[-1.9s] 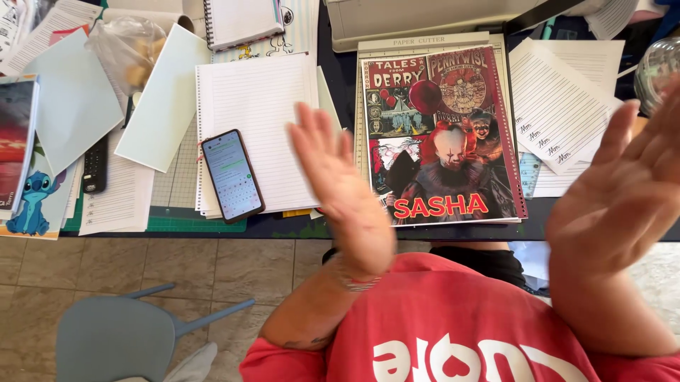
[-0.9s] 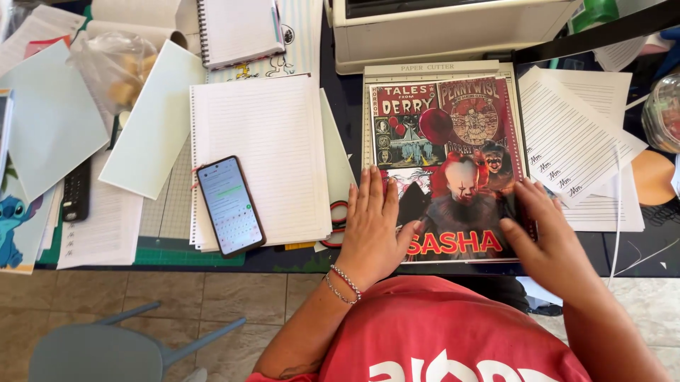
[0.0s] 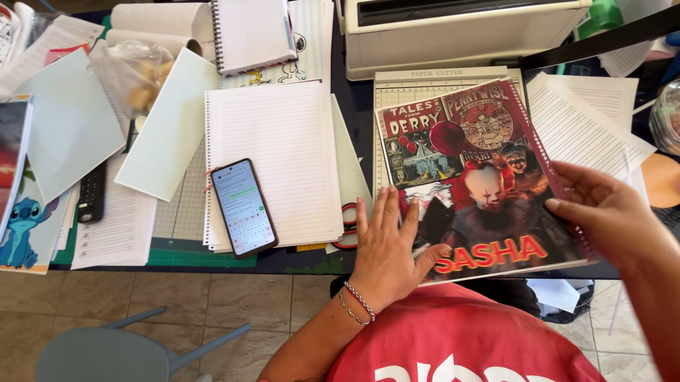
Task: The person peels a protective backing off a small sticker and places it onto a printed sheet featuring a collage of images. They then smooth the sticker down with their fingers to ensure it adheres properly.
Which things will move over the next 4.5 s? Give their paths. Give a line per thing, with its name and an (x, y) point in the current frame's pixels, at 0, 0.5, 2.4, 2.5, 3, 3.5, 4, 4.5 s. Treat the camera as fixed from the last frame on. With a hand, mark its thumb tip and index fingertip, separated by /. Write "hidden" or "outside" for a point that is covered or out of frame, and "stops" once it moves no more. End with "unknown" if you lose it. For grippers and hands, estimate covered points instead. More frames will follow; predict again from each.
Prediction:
Pennywise SASHA collage sticker sheet: (476, 180) (478, 171) (456, 177) (451, 177) (437, 171) (437, 171) (460, 177) (482, 188)
maroon notebook cover with photo grid: (548, 170) (485, 102) (548, 189) (544, 181) (544, 181) (529, 179) (552, 186) (559, 186)
black paper cutter blade arm: (606, 41) (606, 41) hidden outside (622, 208) (625, 208) outside outside
left hand: (447, 250)/(419, 199) (409, 213)/(396, 177) (500, 304)/(513, 233) (484, 255)/(504, 237) (455, 246)/(474, 236) (459, 248)/(473, 235) (481, 282)/(490, 248) (466, 274)/(479, 254)
right hand: (552, 205)/(551, 167) (549, 142)/(520, 112) outside outside (552, 309)/(568, 309) (539, 308)/(550, 304) (601, 289)/(595, 271) (541, 259)/(529, 259)

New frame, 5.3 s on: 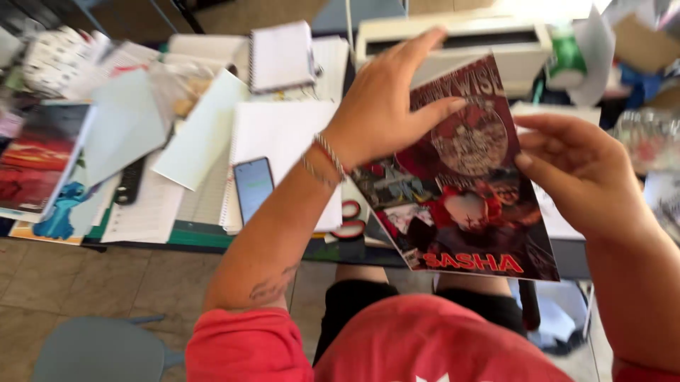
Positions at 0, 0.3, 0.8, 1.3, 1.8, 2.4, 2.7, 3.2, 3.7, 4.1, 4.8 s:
Pennywise SASHA collage sticker sheet: (462, 186) (465, 165) (454, 190) (435, 206) (432, 205) (431, 208) (430, 209) (432, 210) (434, 211) stops
maroon notebook cover with photo grid: (482, 210) (457, 233) stops
left hand: (463, 108)/(449, 39) (468, 75)/(489, 45) (480, 160)/(494, 90) (448, 171)/(469, 147) (441, 178)/(459, 161) (434, 187)/(452, 169) (435, 185)/(451, 169) (438, 188)/(453, 173) (440, 192)/(457, 177) stops
right hand: (519, 163)/(519, 121) (541, 111)/(561, 61) (495, 102)/(519, 116) (472, 157)/(492, 161) (461, 174)/(481, 175) (456, 179)/(475, 182) (455, 181)/(475, 183) (456, 183)/(475, 186) (460, 184)/(476, 194) stops

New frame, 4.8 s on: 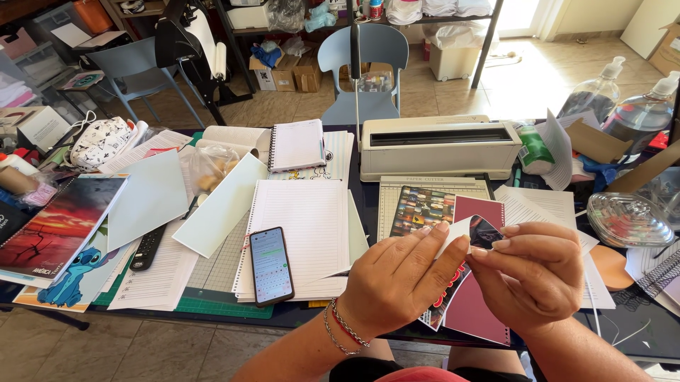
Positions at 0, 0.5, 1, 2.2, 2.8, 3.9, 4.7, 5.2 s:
Pennywise SASHA collage sticker sheet: (448, 272) (449, 273) (449, 274) (450, 276) (451, 277) (451, 278) (434, 286) (436, 286)
left hand: (451, 255)/(464, 242) (459, 259)/(466, 243) (460, 260)/(468, 245) (459, 263)/(468, 248) (462, 267)/(471, 253) (460, 263)/(472, 253) (455, 252)/(467, 241) (452, 251)/(473, 224)
right hand: (467, 248)/(482, 256) (468, 249)/(485, 258) (471, 250)/(485, 260) (471, 253)/(486, 265) (474, 257)/(488, 267) (476, 259)/(488, 268) (472, 250)/(479, 252) (475, 232)/(484, 235)

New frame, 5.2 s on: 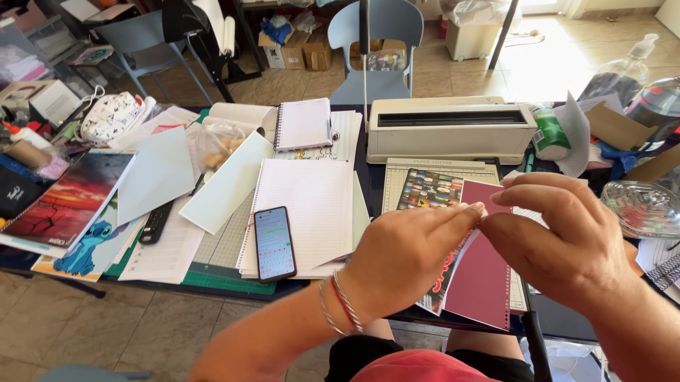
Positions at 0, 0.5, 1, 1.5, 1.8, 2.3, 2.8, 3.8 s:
Pennywise SASHA collage sticker sheet: (438, 271) (422, 267) (428, 257) (421, 270) (425, 255) (436, 245) (465, 208) (535, 209)
left hand: (456, 236)/(480, 209) (479, 230)/(480, 228) (451, 198)/(448, 200) (463, 197)/(478, 197) (456, 189)/(476, 186) (461, 220)/(468, 202) (429, 213)/(449, 184) (471, 214)/(499, 146)
right hand: (481, 218)/(491, 220) (488, 222)/(484, 229) (491, 218)/(496, 221) (469, 215)/(463, 216) (479, 226)/(474, 231) (497, 223)/(493, 222) (530, 214)/(533, 218) (512, 225)/(503, 197)

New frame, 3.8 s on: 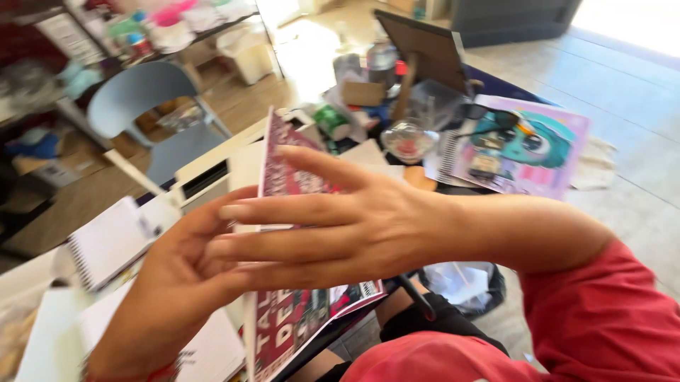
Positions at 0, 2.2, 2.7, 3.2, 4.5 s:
Pennywise SASHA collage sticker sheet: (297, 239) (368, 293) (289, 199) (216, 90) (131, 143)
left hand: (262, 272)/(254, 191) outside/(319, 326) (224, 295)/(245, 271) (151, 164)/(158, 197) (26, 221)/outside
right hand: (272, 282)/(233, 277) (392, 114)/(390, 101) (347, 102)/(344, 95) unknown

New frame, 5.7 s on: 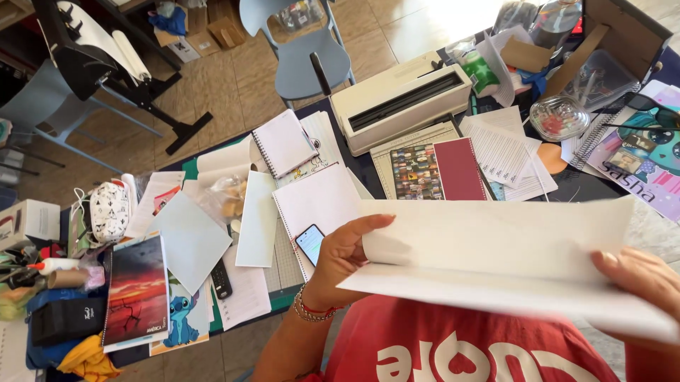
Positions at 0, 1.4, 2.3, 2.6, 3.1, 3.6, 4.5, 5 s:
Pennywise SASHA collage sticker sheet: (499, 260) (462, 192) (444, 182) (443, 181) (437, 176) (437, 175) (437, 173) (442, 172)
left hand: (397, 284)/(391, 224) (407, 178)/(405, 179) (406, 170)/(404, 171) (403, 172)/(398, 171) (399, 166)/(394, 165) (398, 164)/(393, 162) (398, 168)/(391, 162) (398, 169)/(397, 166)
right hand: (575, 296)/(604, 252) (515, 186)/(518, 171) (474, 170)/(491, 164) (472, 169)/(488, 163) (466, 167)/(480, 162) (468, 171)/(480, 165) (470, 172)/(475, 159) (487, 183)/(494, 154)

